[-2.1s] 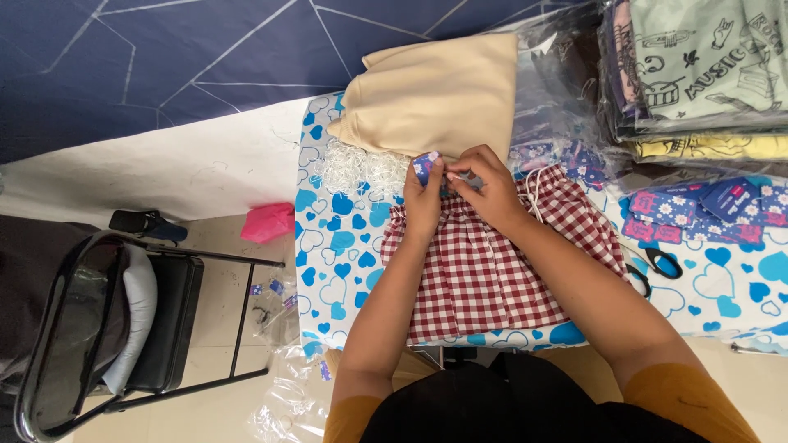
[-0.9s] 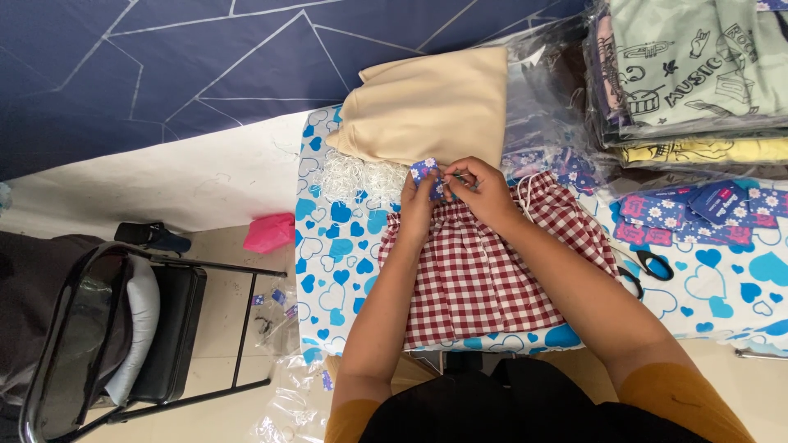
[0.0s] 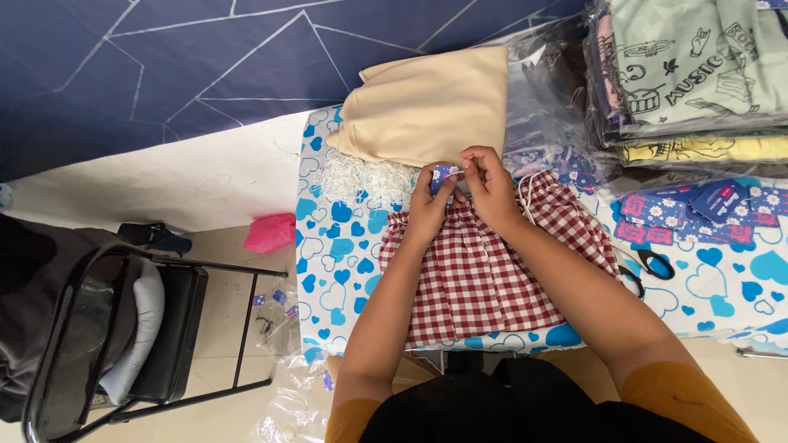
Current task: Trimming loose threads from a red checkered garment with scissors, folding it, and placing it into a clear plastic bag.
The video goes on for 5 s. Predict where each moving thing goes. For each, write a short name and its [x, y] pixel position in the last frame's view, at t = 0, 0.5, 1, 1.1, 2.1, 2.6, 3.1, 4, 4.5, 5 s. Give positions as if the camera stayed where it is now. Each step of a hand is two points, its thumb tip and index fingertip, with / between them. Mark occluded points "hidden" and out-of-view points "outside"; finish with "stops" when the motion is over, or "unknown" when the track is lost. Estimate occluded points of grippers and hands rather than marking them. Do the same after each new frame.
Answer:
blue floral hang tag: [442, 177] [441, 179] [439, 179] [441, 180] [444, 179] [452, 182] [456, 189] [453, 187] [450, 179] [450, 181]
right hand: [467, 161]/[461, 155] [459, 173]/[456, 159] [451, 174]/[449, 168] [452, 173]/[450, 167] [457, 171]/[457, 166] [461, 166]/[458, 163] [460, 166]/[457, 163] stops

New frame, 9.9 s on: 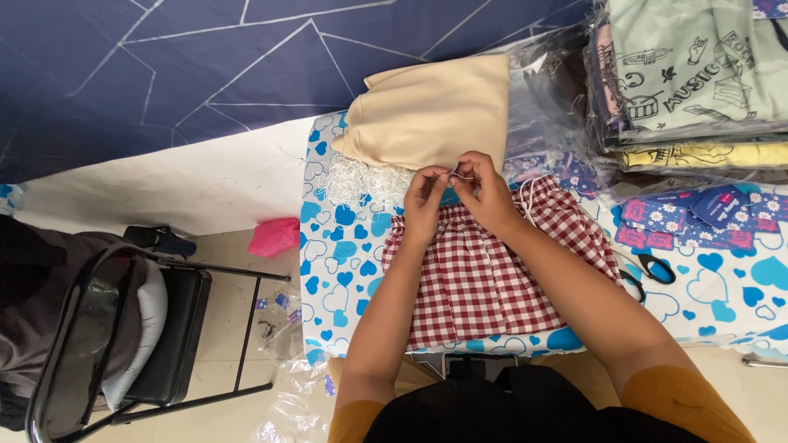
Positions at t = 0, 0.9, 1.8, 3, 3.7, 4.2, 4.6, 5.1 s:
blue floral hang tag: [457, 175] [454, 167] [474, 174] hidden hidden hidden hidden hidden
white tag string: [454, 176] [439, 171] [397, 169] [449, 175] stops
left hand: [444, 175]/[446, 170] [427, 171]/[430, 167] [346, 175]/[348, 172] [442, 178]/[440, 175] [448, 179]/[446, 177] [440, 176]/[446, 173] [444, 179]/[441, 172] [452, 181]/[446, 171]
right hand: [454, 177]/[461, 159] [454, 176]/[451, 156] [461, 171]/[453, 167] stops

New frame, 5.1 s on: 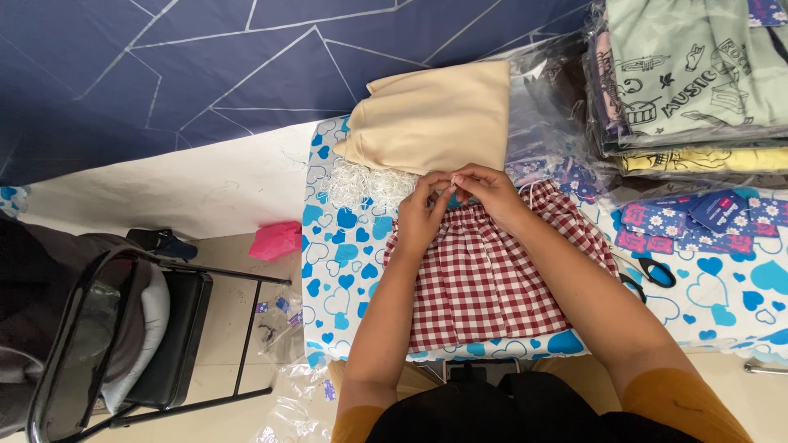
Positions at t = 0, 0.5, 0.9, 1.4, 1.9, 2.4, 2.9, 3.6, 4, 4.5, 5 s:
left hand: [454, 186]/[448, 176] [456, 190]/[453, 178] [463, 193]/[456, 171] [428, 192]/[430, 166] [436, 194]/[436, 174] [451, 189]/[451, 181] [447, 189]/[445, 184] [449, 190]/[445, 184] [448, 186]/[446, 183] [449, 186]/[448, 181] [451, 185]/[450, 174]

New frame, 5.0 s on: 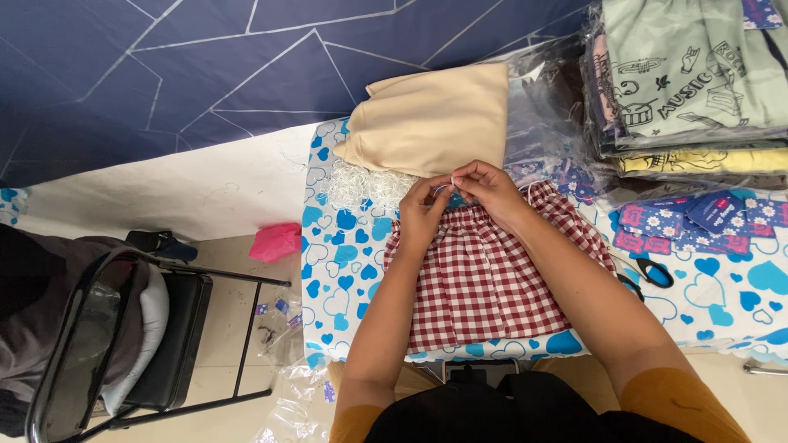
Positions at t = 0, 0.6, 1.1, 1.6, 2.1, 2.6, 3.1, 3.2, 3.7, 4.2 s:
blue floral hang tag: hidden hidden hidden hidden [452, 192] [465, 200] [510, 304] [508, 304] [499, 274] [499, 278]
white tag string: [449, 183] [450, 187] [451, 189] [452, 191] [461, 183] [495, 155] [487, 238] [486, 251] [485, 226] [482, 231]
left hand: [451, 186]/[449, 174] [453, 192]/[450, 179] [455, 194]/[453, 181] [457, 199]/[454, 189] [474, 204]/[455, 162] [477, 205]/[475, 176] [515, 316]/[491, 272] [516, 343]/[495, 297] [464, 232]/[461, 208] [467, 222]/[460, 213]
right hand: [456, 181]/[453, 173] [454, 183]/[453, 189] [456, 185]/[459, 191] [456, 192]/[460, 198] [461, 173]/[459, 177] [518, 119]/[516, 124] [481, 211]/[476, 209] [482, 220]/[478, 217] [473, 198]/[473, 191] [470, 203]/[467, 196]

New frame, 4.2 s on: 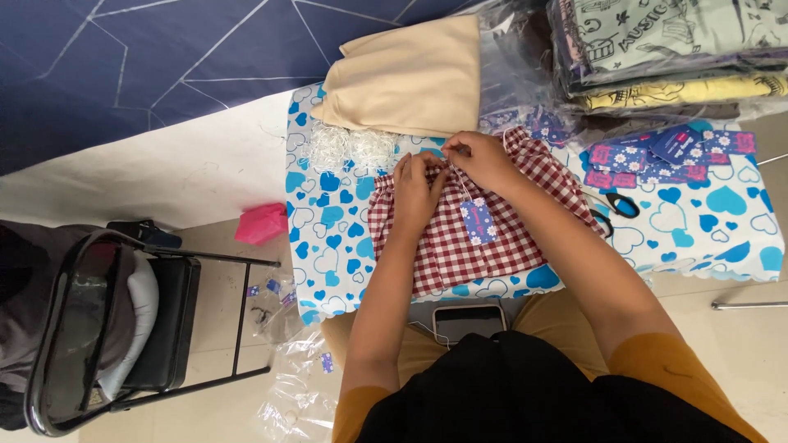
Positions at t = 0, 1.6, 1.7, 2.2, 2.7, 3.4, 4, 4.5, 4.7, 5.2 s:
clear plastic bag: hidden [513, 61] [513, 56] [499, 27] [407, 237] [401, 213] [500, 187] [501, 229] [499, 229] [468, 240]
left hand: [445, 172]/[437, 162] [478, 205]/[465, 175] [478, 204]/[465, 176] [474, 202]/[466, 177] [344, 193]/[384, 156] [402, 250]/[415, 212] [406, 256]/[406, 249] [442, 287]/[436, 250] [444, 287]/[435, 247] [408, 276]/[410, 239]
right hand: [446, 153]/[444, 147] [501, 104]/[509, 108] [503, 102]/[510, 109] [522, 3]/[524, 15] [422, 272]/[403, 249] [494, 230]/[512, 184] [598, 185]/[614, 156] [423, 286]/[440, 278] [436, 276]/[444, 277] [503, 194]/[504, 193]

